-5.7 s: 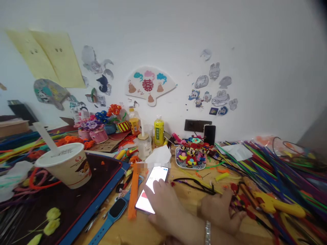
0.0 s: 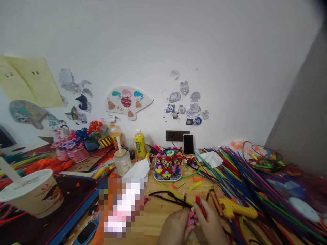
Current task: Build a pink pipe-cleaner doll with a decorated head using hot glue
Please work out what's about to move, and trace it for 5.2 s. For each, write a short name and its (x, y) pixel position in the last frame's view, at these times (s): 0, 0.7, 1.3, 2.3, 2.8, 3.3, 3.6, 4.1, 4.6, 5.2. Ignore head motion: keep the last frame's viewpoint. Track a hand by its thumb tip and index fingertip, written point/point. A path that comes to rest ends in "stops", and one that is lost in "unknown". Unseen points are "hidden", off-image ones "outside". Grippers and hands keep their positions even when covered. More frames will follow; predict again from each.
right hand: (195, 204)/(194, 203) (193, 207)/(193, 208) (197, 206)/(194, 205) (199, 202)/(200, 214) (202, 202)/(201, 214) (203, 207)/(202, 218) (203, 204)/(201, 213) (203, 204)/(200, 214) (204, 205)/(201, 214) (203, 202)/(200, 212)

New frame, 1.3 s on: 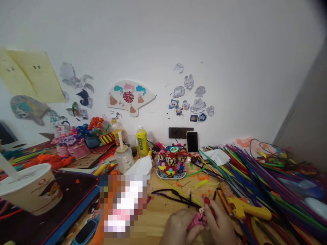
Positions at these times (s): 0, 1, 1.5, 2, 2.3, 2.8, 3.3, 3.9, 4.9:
right hand: (204, 203)/(200, 203) (206, 199)/(207, 212) (210, 200)/(208, 212) (211, 205)/(210, 217) (211, 201)/(208, 211) (211, 201)/(207, 212) (211, 203)/(208, 212) (210, 200)/(207, 211) (208, 201)/(206, 211)

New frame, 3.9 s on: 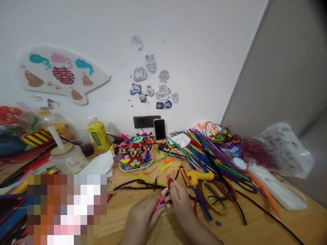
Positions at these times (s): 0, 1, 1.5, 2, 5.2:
pink pipe-cleaner doll with red headdress: (163, 199) (165, 198) (151, 186) (147, 191) hidden
left hand: (164, 208)/(164, 201) (163, 209)/(163, 199) (151, 187)/(152, 184) (153, 191)/(146, 181) unknown
right hand: (171, 182)/(168, 192) (170, 183)/(167, 193) (177, 170)/(172, 175) (150, 204)/(151, 190) (169, 148)/(170, 147)

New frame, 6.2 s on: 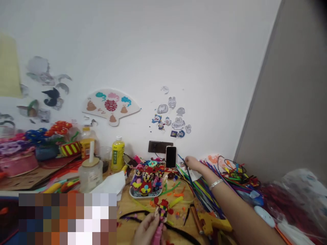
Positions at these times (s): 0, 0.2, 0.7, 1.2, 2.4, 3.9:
pink pipe-cleaner doll with red headdress: hidden (158, 227) (159, 231) (165, 229) (170, 232) hidden
blue pipe cleaner: (190, 177) (193, 167) (210, 212) hidden (214, 233) (214, 235)
right hand: (182, 158)/(182, 156) (193, 144)/(192, 146) (186, 212)/(187, 221) unknown

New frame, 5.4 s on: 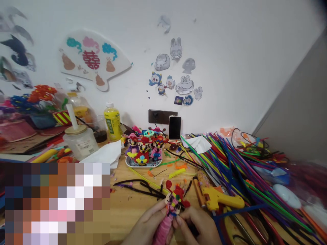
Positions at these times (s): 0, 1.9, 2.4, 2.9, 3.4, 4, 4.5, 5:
pink pipe-cleaner doll with red headdress: (170, 214) (169, 210) (169, 217) (172, 220) (171, 218) (172, 221) stops
blue pipe cleaner: (218, 217) (217, 218) (220, 219) (219, 219) (221, 219) (222, 220) (221, 220) (220, 223)
left hand: (170, 205)/(176, 201) (168, 204)/(171, 204) (173, 209)/(174, 214) (177, 216)/(179, 215) (175, 211)/(178, 212) (175, 213)/(177, 228) (175, 211)/(179, 213) (171, 212)/(166, 211)
right hand: (180, 218)/(179, 227) (182, 218)/(182, 227) (183, 219)/(181, 225) (182, 223)/(180, 228) (181, 217)/(181, 225) (180, 220)/(182, 228) (178, 220)/(176, 215) (179, 231)/(176, 230)

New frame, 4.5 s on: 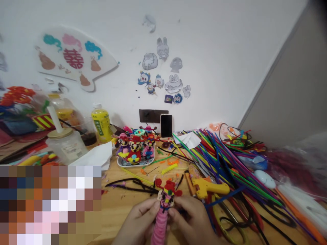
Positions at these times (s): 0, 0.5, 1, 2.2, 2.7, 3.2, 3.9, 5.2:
left hand: (166, 203)/(171, 204) (163, 204)/(159, 204) (161, 203)/(160, 210) unknown
right hand: (170, 211)/(169, 207) (170, 220)/(168, 220) (171, 218)/(170, 218) unknown

